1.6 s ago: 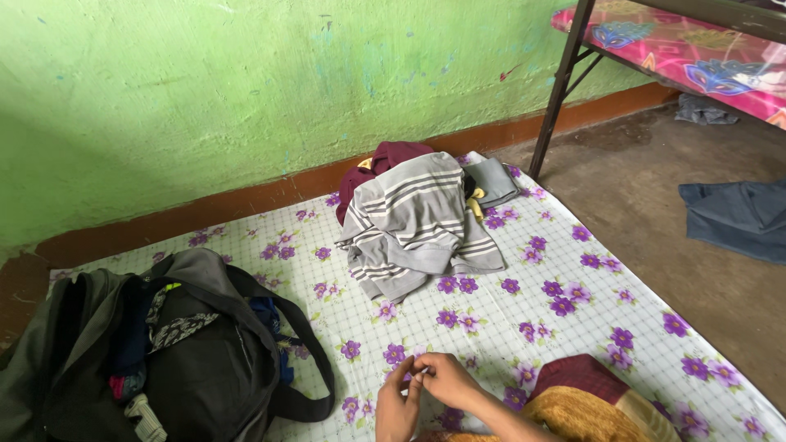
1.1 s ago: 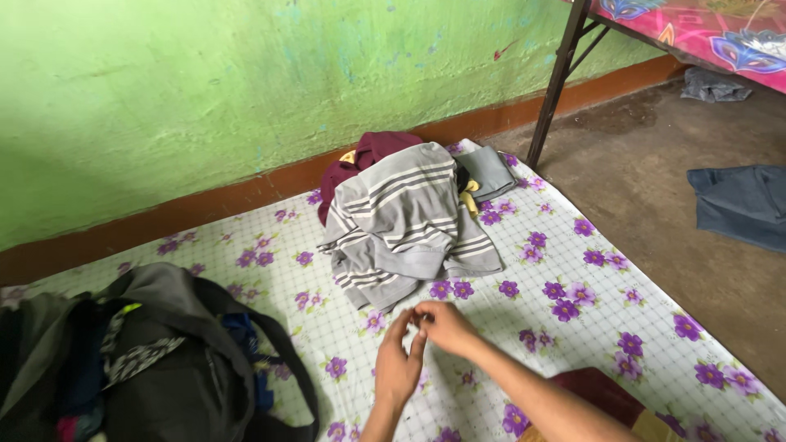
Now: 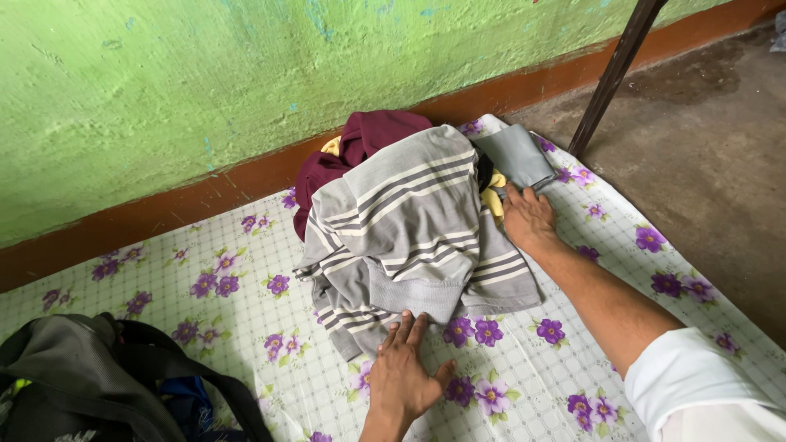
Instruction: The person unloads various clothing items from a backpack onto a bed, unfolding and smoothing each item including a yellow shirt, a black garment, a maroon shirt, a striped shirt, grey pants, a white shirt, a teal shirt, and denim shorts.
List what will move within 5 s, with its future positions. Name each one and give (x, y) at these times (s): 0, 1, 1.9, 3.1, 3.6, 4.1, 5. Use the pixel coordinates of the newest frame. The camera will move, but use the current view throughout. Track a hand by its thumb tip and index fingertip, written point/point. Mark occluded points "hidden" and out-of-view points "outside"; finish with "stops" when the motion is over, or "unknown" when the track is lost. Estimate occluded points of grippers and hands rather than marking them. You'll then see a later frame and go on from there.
grey pants: (516, 157) (569, 217) outside outside outside outside (330, 424)
left hand: (451, 366)/(417, 314) (454, 383)/(423, 326) (263, 349)/(271, 373) outside unknown
right hand: (506, 203)/(510, 187) (593, 110)/(582, 109) (510, 309)/(521, 277) unknown

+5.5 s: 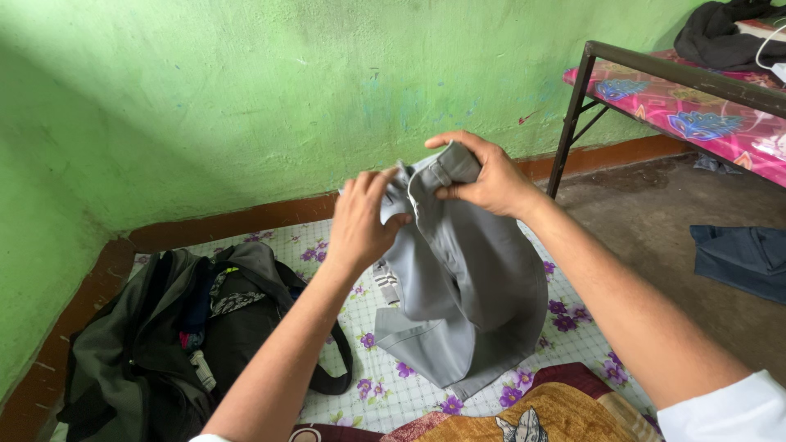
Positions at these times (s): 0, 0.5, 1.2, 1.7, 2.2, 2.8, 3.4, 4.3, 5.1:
grey pants: (461, 270) (460, 272) (439, 269) (419, 203) (383, 128) (391, 182) (417, 234) (469, 245) (472, 244)
left hand: (408, 222)/(394, 168) (407, 212)/(387, 205) (414, 183)/(406, 181) (388, 174)/(328, 123) (367, 186)/(369, 179) (376, 199)/(377, 189) (407, 187)/(408, 184) (423, 247)/(414, 237) (318, 296)/(307, 288)
right hand: (435, 196)/(430, 145) (458, 201)/(467, 170) (451, 223)/(453, 184) (426, 106)/(438, 76) unknown

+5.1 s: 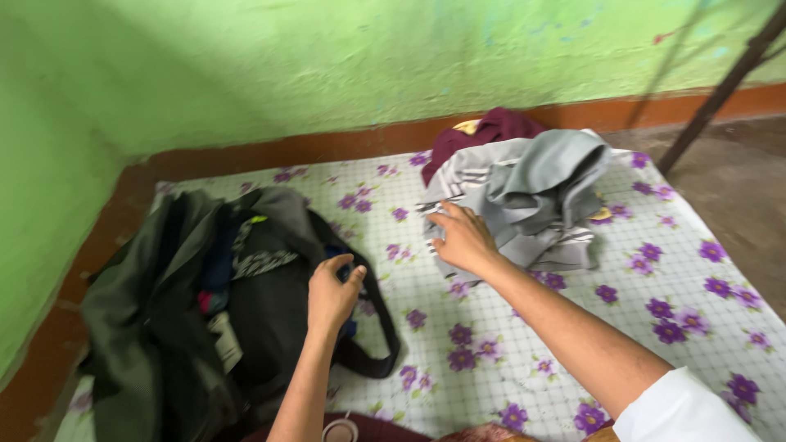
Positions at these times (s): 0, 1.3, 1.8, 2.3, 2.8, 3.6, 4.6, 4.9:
white shirt with navy trim: (225, 340) (209, 347) (220, 333) (218, 296) (338, 247) (502, 276) (465, 357) (462, 317)
left hand: (361, 269)/(348, 256) (161, 380)/(155, 359) (200, 361)/(185, 337) (198, 332)/(179, 310) (282, 219)/(301, 223) (435, 269)/(436, 276) (532, 276)/(494, 223) (421, 302)/(420, 270)
right hand: (435, 243)/(431, 217) (208, 366)/(226, 334) (225, 344)/(232, 344) (205, 289)/(211, 294) (335, 273)/(332, 208) (565, 244)/(543, 232) (523, 279)/(513, 230) (586, 184)/(585, 173)

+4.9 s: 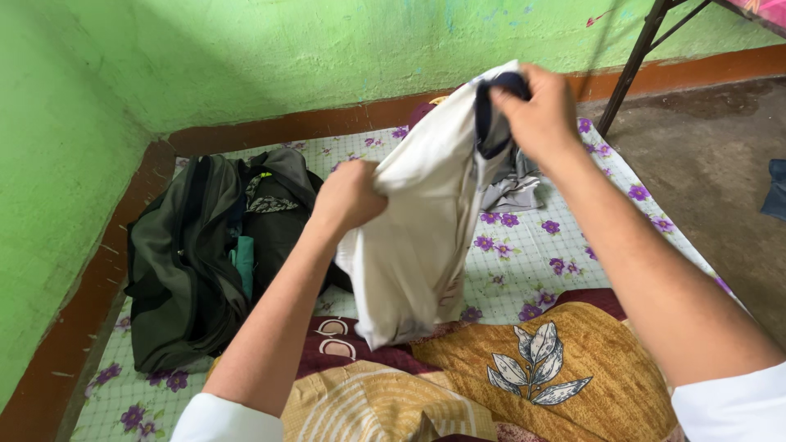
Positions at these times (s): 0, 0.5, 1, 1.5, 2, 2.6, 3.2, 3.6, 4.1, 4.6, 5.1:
white shirt with navy trim: (418, 215) (423, 194) (444, 157) (394, 126) (427, 137) (433, 122) (442, 211) (422, 219) (461, 168) (433, 223) (407, 209)
left hand: (384, 194)/(384, 173) (420, 127)/(412, 98) (358, 144)/(356, 141) (321, 66)/(310, 64) (295, 36)/(292, 42) (310, 83)/(308, 90) (366, 169)/(364, 155) (359, 191)/(363, 188) (340, 161)/(335, 135) (345, 171)/(368, 186) (427, 198)/(425, 178)
right hand: (488, 97)/(488, 90) (440, 163)/(436, 124) (490, 80)/(477, 74) (529, 46)/(506, 35) (530, 40)/outside (506, 121)/(481, 94) (516, 118)/(505, 110) (516, 143)/(501, 142) (560, 115)/(541, 114) (514, 158)/(497, 149) (464, 232)/(456, 188)

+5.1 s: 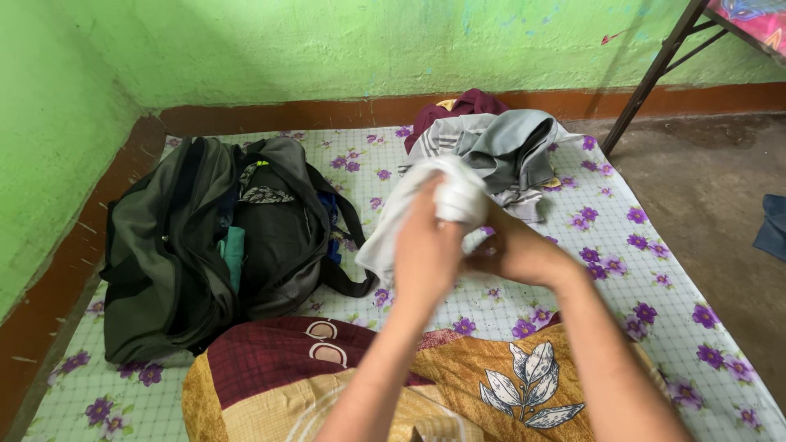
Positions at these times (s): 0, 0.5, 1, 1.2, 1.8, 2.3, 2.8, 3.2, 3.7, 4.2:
white shirt with navy trim: (424, 215) (507, 167) (457, 224) (434, 242) (459, 230) (453, 211) (427, 177) (469, 185) (456, 169) (449, 259)
left hand: (449, 207)/(448, 185) (467, 245)/(439, 210) (413, 203)/(419, 212) (439, 179)/(440, 198) (421, 222)/(416, 207) (383, 130)/(390, 112) (378, 165)/(379, 139) (415, 185)/(418, 157) (418, 186)/(414, 166) (460, 180)/(445, 172)
right hand: (479, 243)/(473, 196) (525, 160)/(493, 154) (501, 213)/(514, 172) (462, 256)/(460, 214) (507, 159)/(515, 161) (502, 178)/(499, 154) (531, 144)/(513, 140) (560, 132)/(543, 118) (562, 144)/(539, 112) (487, 215)/(468, 147)

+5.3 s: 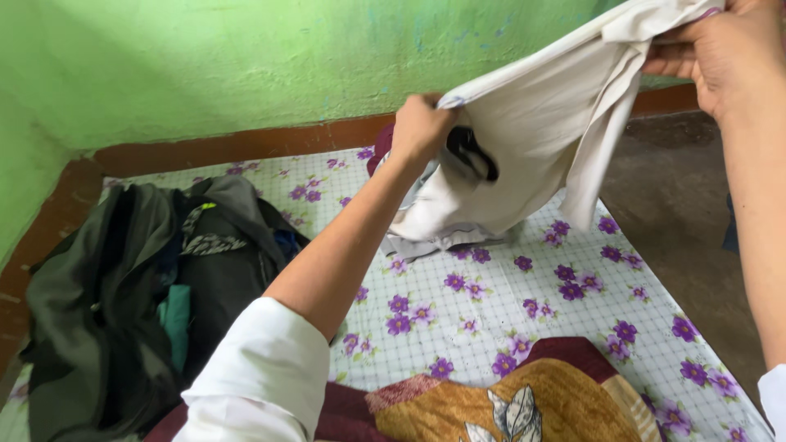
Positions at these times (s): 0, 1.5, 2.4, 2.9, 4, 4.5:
white shirt with navy trim: (534, 141) (489, 240) stops
teal shirt: (176, 322) (176, 322) (191, 294) (228, 261) (342, 272) (392, 295)
left hand: (454, 106)/(445, 107) (307, 262)/(302, 259) (186, 307)/(185, 306) (268, 283)/(260, 269) (327, 275)/(309, 255) (404, 267)/(373, 267)
right hand: (665, 22)/(658, 6) (395, 276)/(389, 268) (270, 322)/(268, 315) (269, 247)/(267, 255) (396, 256)/(394, 241) (424, 268)/(425, 250)

